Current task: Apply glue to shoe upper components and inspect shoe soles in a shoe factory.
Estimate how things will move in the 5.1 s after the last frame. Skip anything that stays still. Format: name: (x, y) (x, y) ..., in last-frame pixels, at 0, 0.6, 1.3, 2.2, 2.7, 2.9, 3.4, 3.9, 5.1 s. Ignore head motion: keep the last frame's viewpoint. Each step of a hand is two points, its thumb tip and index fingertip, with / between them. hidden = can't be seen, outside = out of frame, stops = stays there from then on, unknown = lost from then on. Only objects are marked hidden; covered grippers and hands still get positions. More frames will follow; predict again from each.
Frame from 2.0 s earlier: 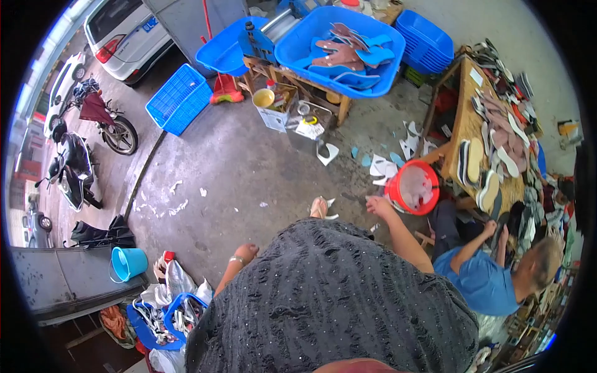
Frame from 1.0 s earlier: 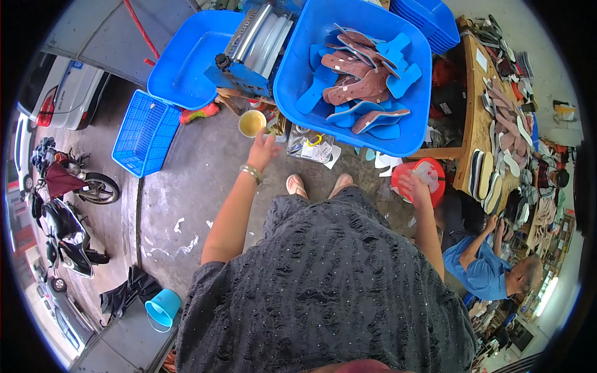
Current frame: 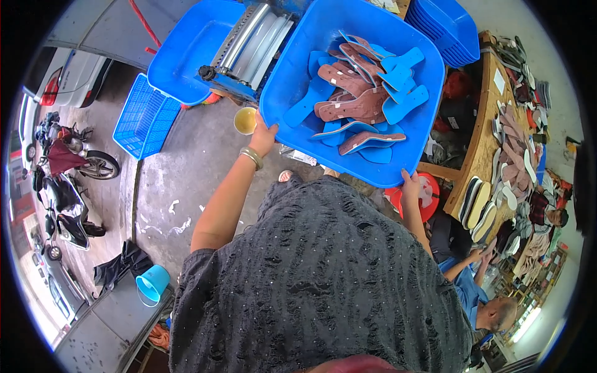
blue plastic basin of insoles: (353, 95) (355, 94) (358, 98) (373, 92) (370, 88) stops
left hand: (277, 126)/(264, 107) (282, 133)/(265, 115) (275, 128)/(260, 112) (275, 124)/(265, 110) (270, 116)/(255, 103) (273, 115)/(260, 103) (278, 114)/(272, 107) (270, 97)/(255, 95) (263, 102)/(241, 100)
right hand: (403, 170)/(403, 165) (409, 170)/(409, 165) (406, 168)/(406, 159) (405, 161)/(407, 153) (401, 161)/(401, 152) (403, 160)/(404, 154) (401, 161)/(410, 155) (401, 163)/(410, 156) (402, 165)/(410, 161)

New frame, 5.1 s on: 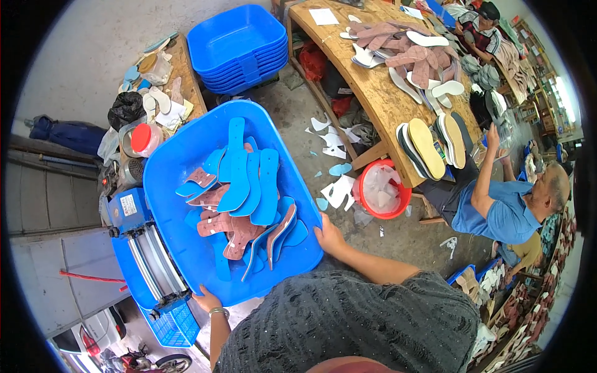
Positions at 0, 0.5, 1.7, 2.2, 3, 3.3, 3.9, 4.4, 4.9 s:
blue plastic basin of insoles: (233, 203) (234, 204) (228, 206) (222, 207) (222, 205) (222, 202) (214, 204) stops
left hand: (200, 285)/(191, 293) (200, 283)/(192, 290) (196, 294)/(192, 297) (190, 270)/(181, 271) (189, 265)/(181, 264) (196, 248)/(187, 246) (193, 257)/(185, 255) (195, 260)/(187, 258) (198, 267)/(191, 264)
right hand: (316, 228)/(320, 213) (316, 226)/(320, 211) (307, 235)/(307, 216) (306, 238)/(305, 227) (297, 233)/(296, 222) (295, 224)/(296, 213) unknown

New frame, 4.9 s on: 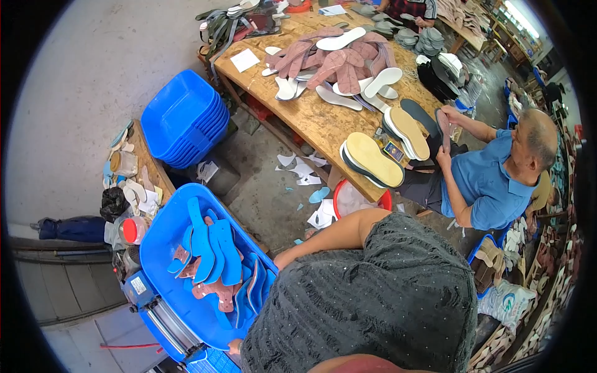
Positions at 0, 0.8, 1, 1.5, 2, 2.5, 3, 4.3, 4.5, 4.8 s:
blue plastic basin of insoles: (208, 267) (211, 268) (213, 267) (217, 265) (216, 267) (219, 267) (218, 269) (218, 281) stops
pink and blue insole: (229, 253) (229, 253) (229, 253) (229, 253) (229, 253) (229, 253) (229, 253) (195, 263) (181, 270) (150, 282)
left hand: (209, 322)/(204, 321) (238, 341)/(233, 342) (240, 341)/(234, 345) (231, 335)/(235, 343) (230, 333)/(230, 340) (231, 333)/(228, 340) (236, 333)/(233, 339) (216, 341)/(223, 341) (206, 334)/(217, 331) (207, 331)/(217, 328)

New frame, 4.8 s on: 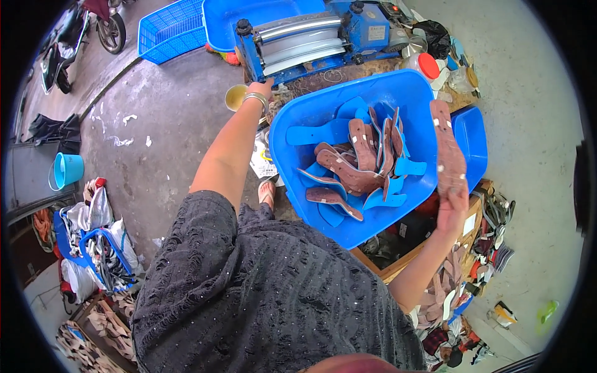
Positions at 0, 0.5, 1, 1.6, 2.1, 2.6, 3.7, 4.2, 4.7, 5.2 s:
pink and blue insole: (450, 154) (387, 90) (362, 61) (333, 52) (300, 11) stops
left hand: (272, 80)/(268, 92) (272, 80)/(271, 90) (309, 102)/(297, 95) (307, 119)/(299, 119) (303, 116)/(297, 113) (307, 114)/(299, 108) (271, 79)/(264, 93) (308, 121)/(300, 116) stops
right hand: (454, 191)/(462, 176) (409, 128)/(410, 109) (382, 83)/(379, 70) (349, 66)/(349, 60) (374, 67)/(378, 55) (377, 134)/(379, 126) (376, 83)/(385, 73) (344, 57)/(359, 63) (341, 62)/(353, 68) (346, 59)/(360, 63)

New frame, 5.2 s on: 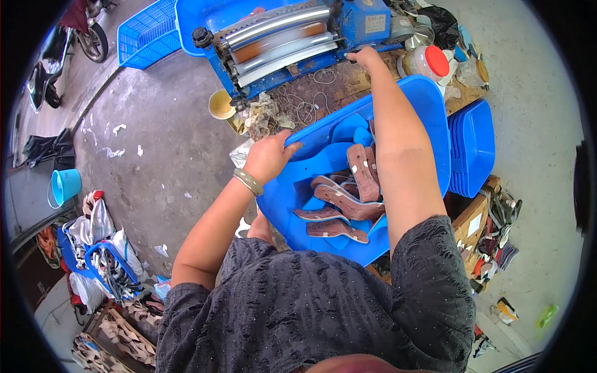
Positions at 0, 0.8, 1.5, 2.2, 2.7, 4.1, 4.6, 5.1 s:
blue plastic basin of insoles: (354, 173) (355, 174) (361, 191) (360, 185) (364, 179) (365, 193) (369, 184) (366, 182)
pink and blue insole: hidden hidden (401, 212) (407, 110) (319, 57) hidden hidden hidden
pink and blue insole: hidden hidden hidden hidden hidden (462, 137) (324, 61) (293, 47)
left hand: (299, 146)/(288, 140) (298, 151)/(288, 146) (291, 138)/(281, 130) (300, 146)/(289, 140) (304, 149)/(294, 142) (307, 147)/(296, 139) (308, 148)/(297, 140) (299, 146)/(288, 138)
right hand: (341, 55)/(357, 58) (337, 54)/(353, 56) (414, 206)/(420, 199) (445, 137)/(456, 116) (337, 67)/(341, 60) (494, 158)/(499, 146) (331, 81)/(339, 70) (388, 140)/(413, 122)

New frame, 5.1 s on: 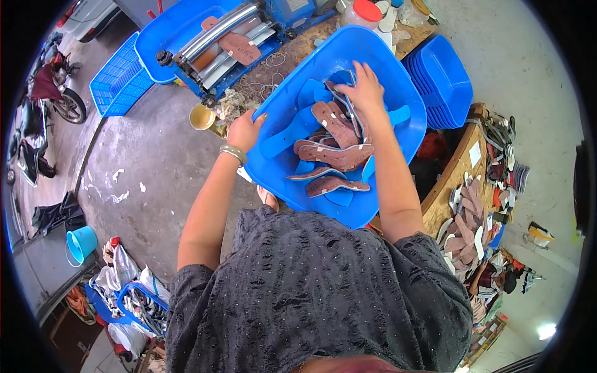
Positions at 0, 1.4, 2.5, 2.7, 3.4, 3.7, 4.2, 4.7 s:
pink and blue insole: (336, 125) (335, 128) (231, 47) (231, 47) (231, 47) hidden hidden hidden
left hand: (265, 117)/(256, 115) (268, 116)/(259, 113) (256, 121)/(249, 118) (265, 114)/(258, 111) (266, 117)/(258, 111) (255, 108)/(248, 101) stops
right hand: (339, 86)/(355, 63) (358, 140)/(360, 131) (300, 41)/(297, 31) (383, 85)/(384, 77) (358, 140)/(369, 128) (350, 137)/(368, 119) stops

